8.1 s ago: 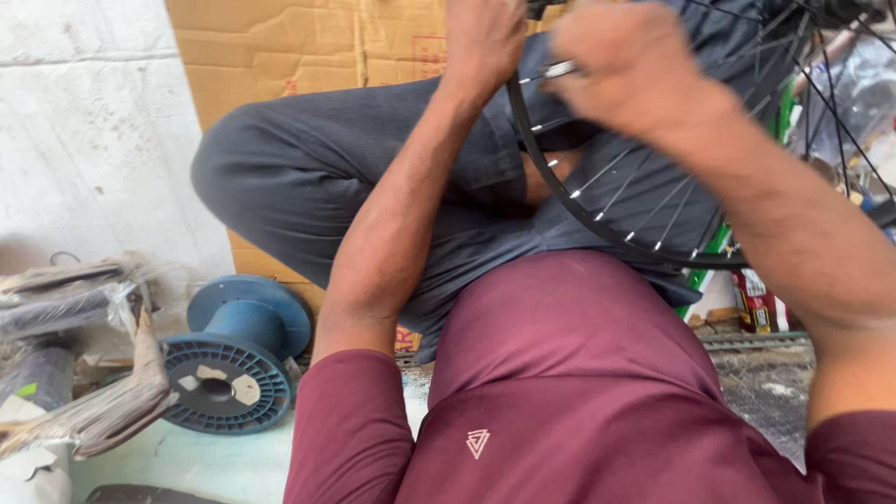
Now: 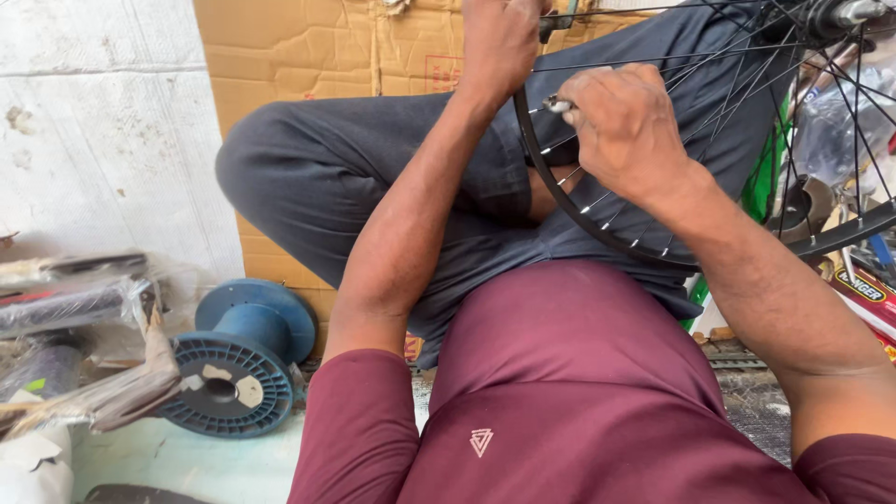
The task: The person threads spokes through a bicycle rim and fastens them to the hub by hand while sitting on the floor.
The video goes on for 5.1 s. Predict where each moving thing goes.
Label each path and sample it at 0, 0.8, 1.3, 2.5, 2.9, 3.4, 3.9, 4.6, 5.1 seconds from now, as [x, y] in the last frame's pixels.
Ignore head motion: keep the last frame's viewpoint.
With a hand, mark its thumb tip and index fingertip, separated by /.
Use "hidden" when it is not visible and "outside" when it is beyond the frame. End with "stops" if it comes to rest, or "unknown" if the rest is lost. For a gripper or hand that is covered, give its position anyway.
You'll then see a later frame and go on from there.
black spoked bicycle wheel: hidden [816, 36] [815, 27] [823, 10] [817, 18] [817, 24] [812, 21] [825, 13] [817, 6]
round metal spoke wrench: [560, 105] [546, 120] [551, 117] [554, 37] [546, 98] [554, 109] [542, 71] [563, 36] [556, 70]
right hand: [571, 112]/[567, 100] [558, 123]/[563, 107] [544, 130]/[552, 113] [560, 46]/[565, 32] [546, 91]/[557, 88] [548, 104]/[558, 92] [550, 75]/[548, 57] [588, 19]/[577, 6] [578, 78]/[571, 63]

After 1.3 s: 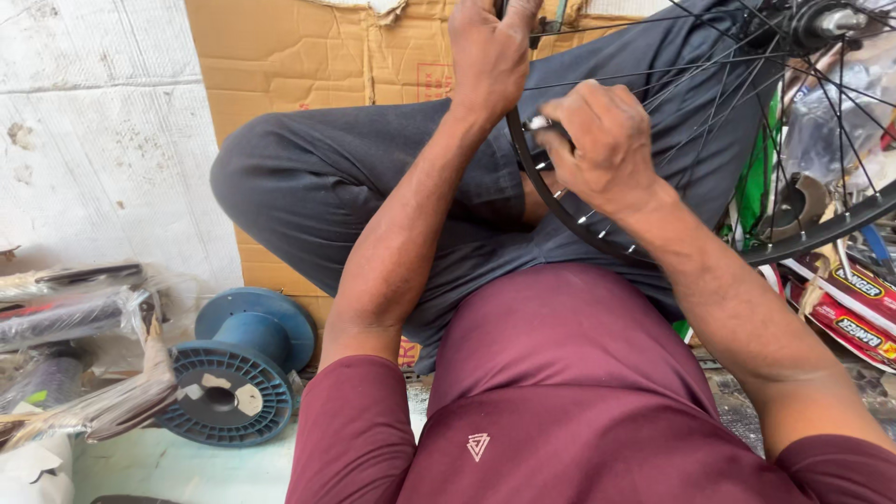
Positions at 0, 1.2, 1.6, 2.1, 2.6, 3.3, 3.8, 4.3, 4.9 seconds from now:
black spoked bicycle wheel: [795, 31] [802, 14] [796, 22] [797, 28] [793, 24] [805, 17] [796, 10] [803, 20] [792, 22]
round metal spoke wrench: [540, 123] [541, 45] [536, 105] [544, 115] [530, 78] [549, 44] [544, 77] [541, 86] [545, 108]
left hand: outside/[528, 20] outside outside outside/[532, 0] outside/[526, 4] outside/[538, 13] outside outside outside/[525, 9]
right hand: [534, 136]/[541, 119] [547, 54]/[552, 40] [535, 97]/[546, 94] [538, 110]/[547, 99] [538, 82]/[536, 64] [572, 27]/[561, 15] [565, 84]/[558, 70] [539, 94]/[549, 81] [553, 114]/[551, 101]

